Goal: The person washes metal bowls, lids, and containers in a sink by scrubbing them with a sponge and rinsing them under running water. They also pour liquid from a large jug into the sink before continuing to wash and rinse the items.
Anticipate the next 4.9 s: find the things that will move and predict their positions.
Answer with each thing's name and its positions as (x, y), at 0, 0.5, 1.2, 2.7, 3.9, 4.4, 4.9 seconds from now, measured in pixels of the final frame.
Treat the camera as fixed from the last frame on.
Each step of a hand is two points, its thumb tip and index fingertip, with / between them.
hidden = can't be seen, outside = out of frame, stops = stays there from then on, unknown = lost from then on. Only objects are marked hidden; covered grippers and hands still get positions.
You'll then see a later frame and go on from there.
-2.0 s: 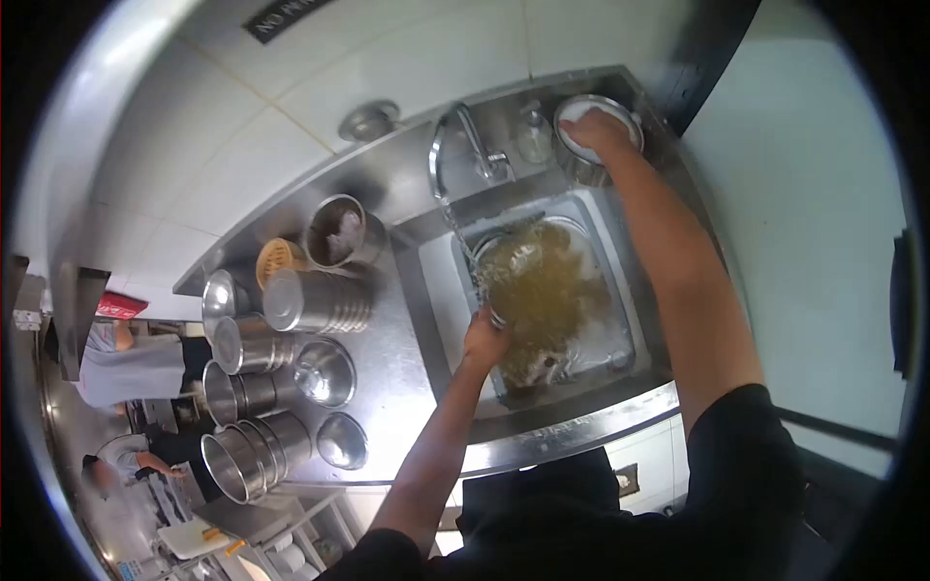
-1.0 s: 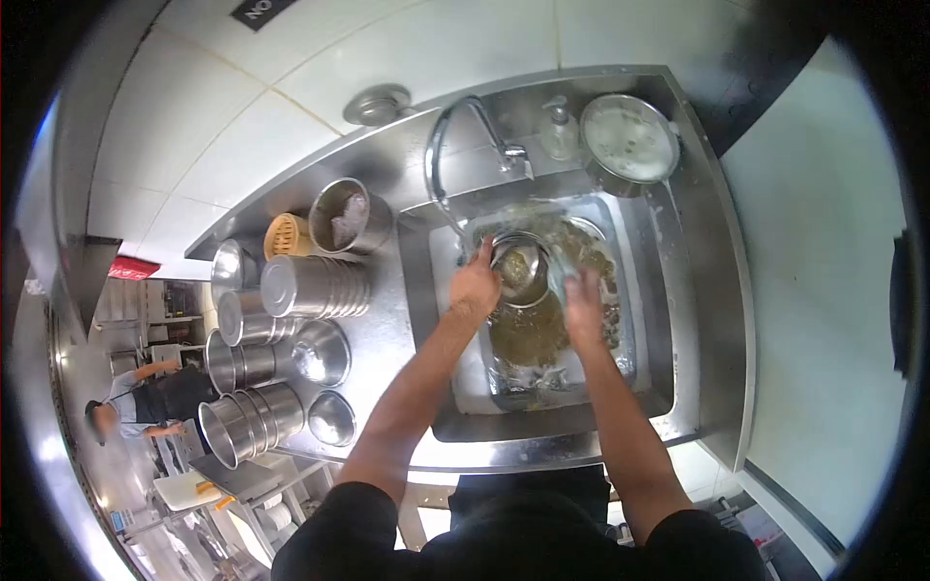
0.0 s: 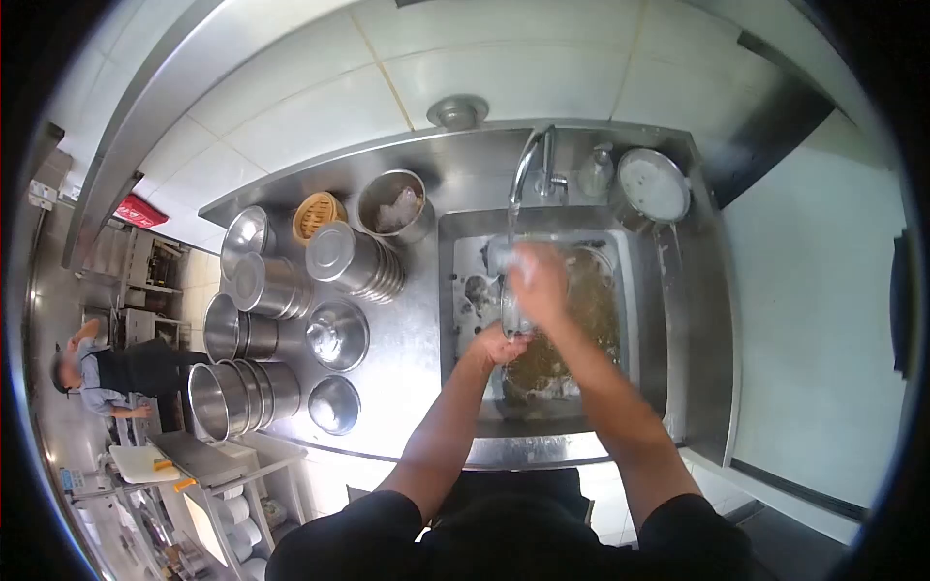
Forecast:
blue-green sponge: (503, 257) (581, 316) (601, 352) (518, 257) (534, 305) (597, 353) (596, 351)
small metal bowl: (514, 305) (546, 249) (491, 286) (333, 402) (333, 402) (333, 402) hidden
small metal bowl: hidden (544, 299) (544, 299) (511, 269) (515, 258) (501, 268) (322, 395)
left hand: (524, 318)/(528, 317) (519, 243)/(524, 224) (472, 302)/(471, 266) (506, 270)/(490, 260) (521, 267)/(523, 263) (485, 280)/(480, 249) (331, 418)/(309, 393)
right hand: (511, 258)/(515, 244) (591, 307)/(589, 301) (608, 343)/(609, 337) (522, 265)/(530, 248) (544, 297)/(548, 282) (601, 343)/(602, 338) (598, 341)/(597, 338)

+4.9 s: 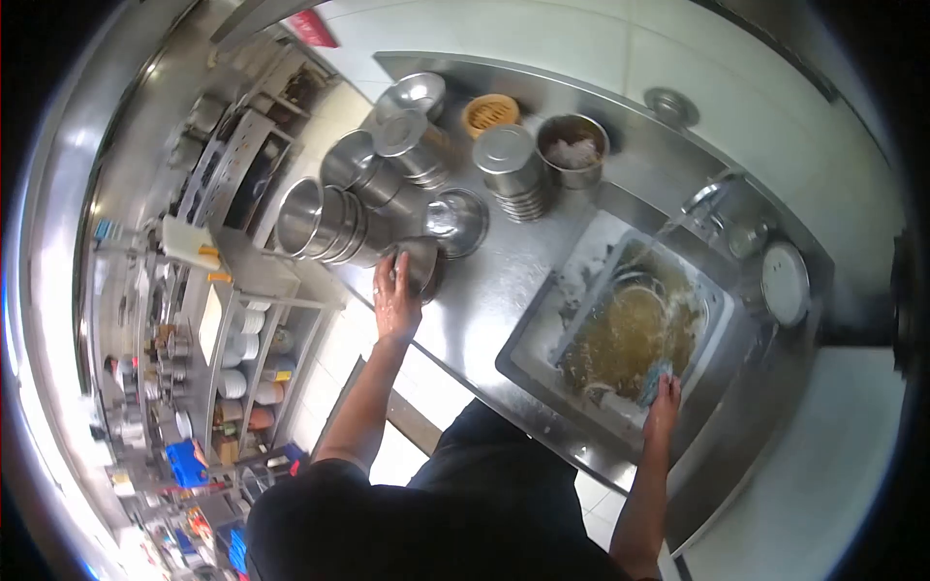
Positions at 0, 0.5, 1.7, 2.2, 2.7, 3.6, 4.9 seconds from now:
blue-green sponge: (655, 382) (651, 390) (632, 267) (637, 295) (655, 314) (720, 367) (671, 390)
small metal bowl: hidden (632, 316) (625, 283) (607, 300) (628, 262) (618, 276) (409, 277)
left hand: (411, 290)/(407, 256) (626, 320)/(625, 294) (630, 266)/(631, 271) (610, 325)/(616, 325) (636, 272)/(641, 269) (603, 268)/(632, 248) (624, 305)/(615, 303)
right hand: (664, 375)/(663, 372) (664, 383)/(660, 382) (633, 273)/(639, 265) (630, 303)/(637, 287) (662, 315)/(661, 309) (723, 360)/(721, 357) (686, 384)/(684, 385)

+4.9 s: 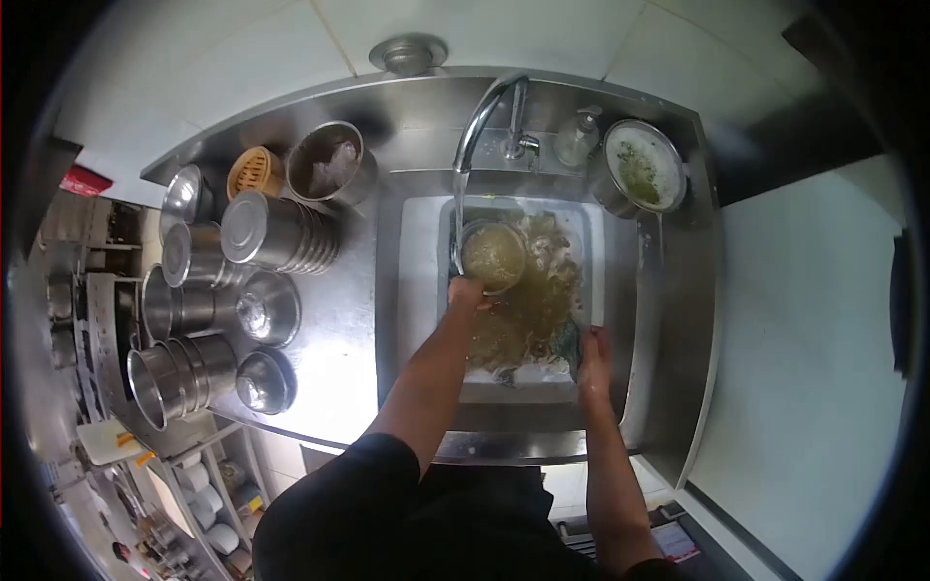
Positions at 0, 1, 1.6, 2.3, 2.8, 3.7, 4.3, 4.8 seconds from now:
blue-green sponge: (573, 346) (464, 300) (490, 287) (540, 333) (539, 320) (541, 336) (544, 368) (511, 261)
metal mixing bowl: (491, 256) (461, 254) (460, 229) (441, 242) (460, 206) (258, 312) (265, 306) (265, 306)
left hand: (481, 279)/(473, 280) (431, 261)/(435, 263) (456, 249)/(455, 242) (409, 273)/(412, 254) (428, 231)/(426, 182) (254, 352)/(234, 322) (474, 245)/(471, 243) (462, 262)/(456, 226)
right hand: (585, 333)/(584, 332) (470, 307)/(470, 289) (511, 267)/(501, 257) (553, 317)/(547, 315) (548, 306)/(545, 311) (549, 323)/(546, 327) (556, 359)/(550, 361) (511, 275)/(520, 264)

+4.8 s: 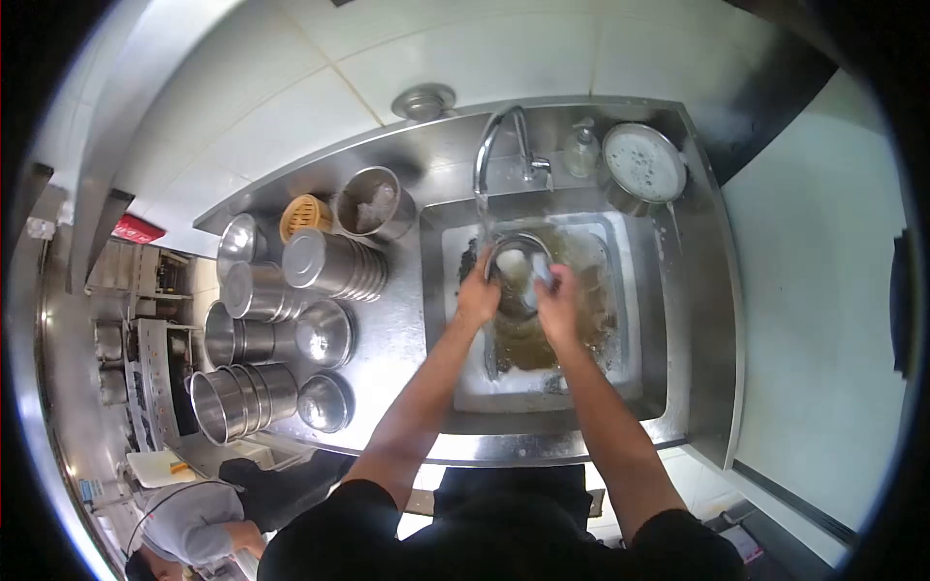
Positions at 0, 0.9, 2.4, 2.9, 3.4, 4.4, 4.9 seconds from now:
blue-green sponge: (541, 270) hidden (539, 293) (594, 335) (586, 335) (590, 352) (586, 361)
metal mixing bowl: (516, 273) hidden (509, 237) (502, 253) (500, 249) (307, 340) (322, 333)
left hand: (497, 275)/(488, 244) (469, 316)/(463, 302) (476, 251)/(470, 249) (479, 281)/(482, 273) (464, 268)/(466, 257) (289, 373)/(267, 342) (509, 294)/(502, 279)
right hand: (542, 282)/(549, 272) (465, 312)/(460, 307) (550, 285)/(546, 276) (602, 323)/(598, 318) (596, 325)/(592, 322) (598, 341)/(595, 338) (597, 348)/(594, 349)

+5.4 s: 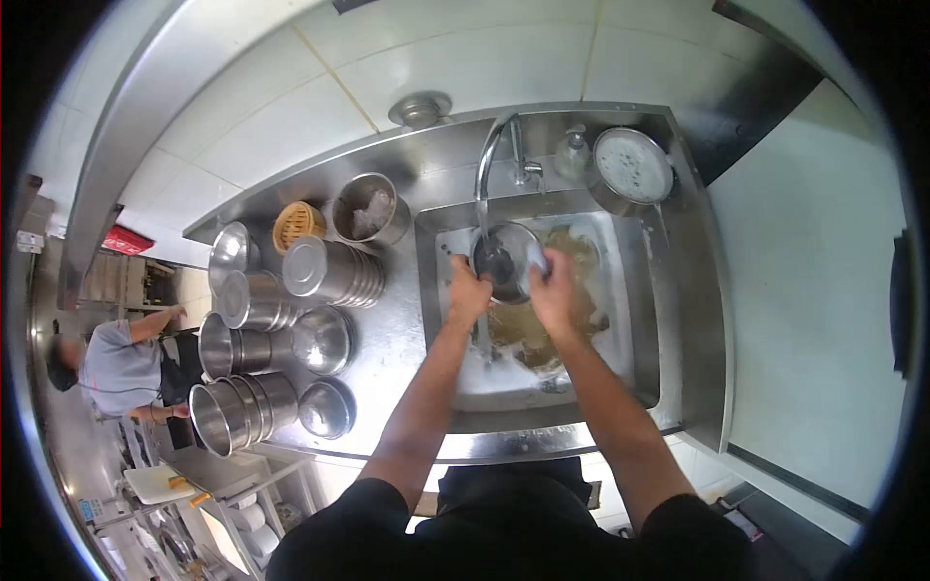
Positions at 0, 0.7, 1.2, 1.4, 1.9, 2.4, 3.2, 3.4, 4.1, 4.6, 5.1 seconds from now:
blue-green sponge: (536, 260) (496, 306) (514, 235) (531, 294) (613, 291) (631, 153) (606, 341) (593, 335) (501, 299) (505, 289) (502, 269)
metal mixing bowl: (506, 261) (516, 271) (506, 289) (502, 259) (496, 243) (314, 340) stops
metal mixing bowl: hidden hidden hidden hidden hidden hidden (517, 292) (535, 301) (498, 281) (500, 308) (531, 274)
left hand: (481, 273)/(470, 261) (480, 268)/(478, 265) (501, 291)/(522, 300) (502, 267)/(501, 263) (475, 266)/(473, 254) (307, 375)/(284, 343) (543, 313)/(534, 306) (537, 301)/(532, 302) (459, 280)/(485, 272) (489, 258)/(484, 263) (495, 276)/(493, 267)
right hand: (537, 267)/(547, 252) (499, 309)/(499, 299) (525, 236)/(513, 237) (542, 277)/(533, 270) (618, 286)/(621, 278) (630, 162)/(631, 148) (604, 343)/(607, 332) (594, 331)/(598, 319) (506, 311)/(513, 284) (492, 297)/(498, 281) (512, 279)/(506, 263)

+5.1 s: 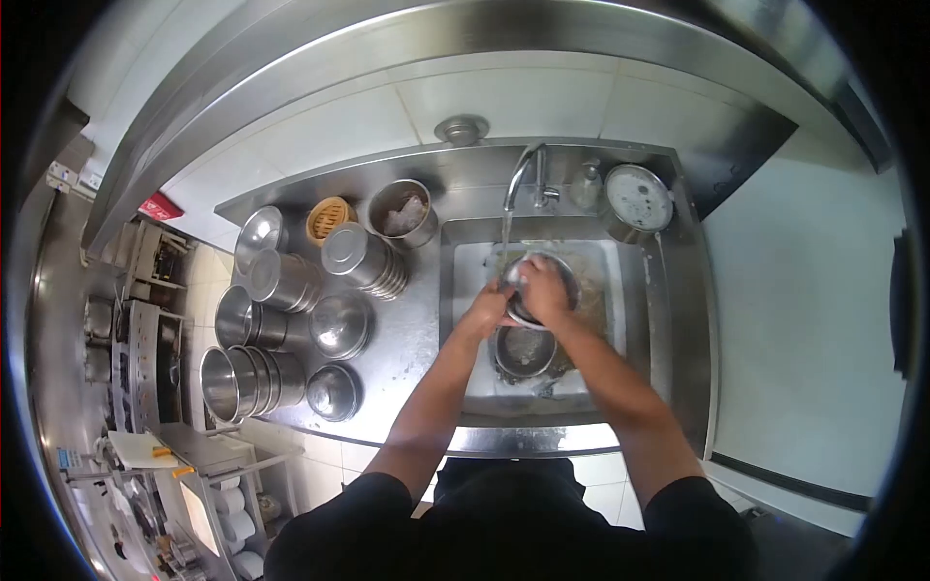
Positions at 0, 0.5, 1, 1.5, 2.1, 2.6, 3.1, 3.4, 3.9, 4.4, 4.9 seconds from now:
blue-green sponge: (517, 276) (577, 332) (595, 356) (584, 361) (567, 355) (571, 357) (579, 351) (578, 355) (495, 295) (515, 294) hidden
metal mixing bowl: (541, 288) (505, 235) (518, 246) (529, 253) (523, 265) (371, 333) (338, 324) stops
metal mixing bowl: (523, 349) (523, 349) (523, 349) (523, 349) (523, 349) (523, 349) (523, 349) (537, 362) (482, 263) (506, 273) (502, 283)
left hand: (511, 281)/(509, 275) (489, 242)/(485, 235) (490, 236)/(488, 230) (502, 241)/(499, 240) (490, 272)/(489, 261) (345, 367)/(340, 333) (501, 347)/(489, 320) (531, 358)/(526, 351) (476, 257)/(468, 263) (489, 290)/(493, 293) (507, 286)/(522, 293)
right hand: (525, 286)/(521, 271) (577, 334)/(580, 325) (598, 356)/(601, 347) (588, 361)/(589, 354) (571, 352)/(571, 345) (577, 352)/(575, 343) (588, 336)/(582, 339) (590, 340)/(577, 342) (507, 295)/(498, 283) (513, 303)/(511, 289) (531, 260)/(526, 263)

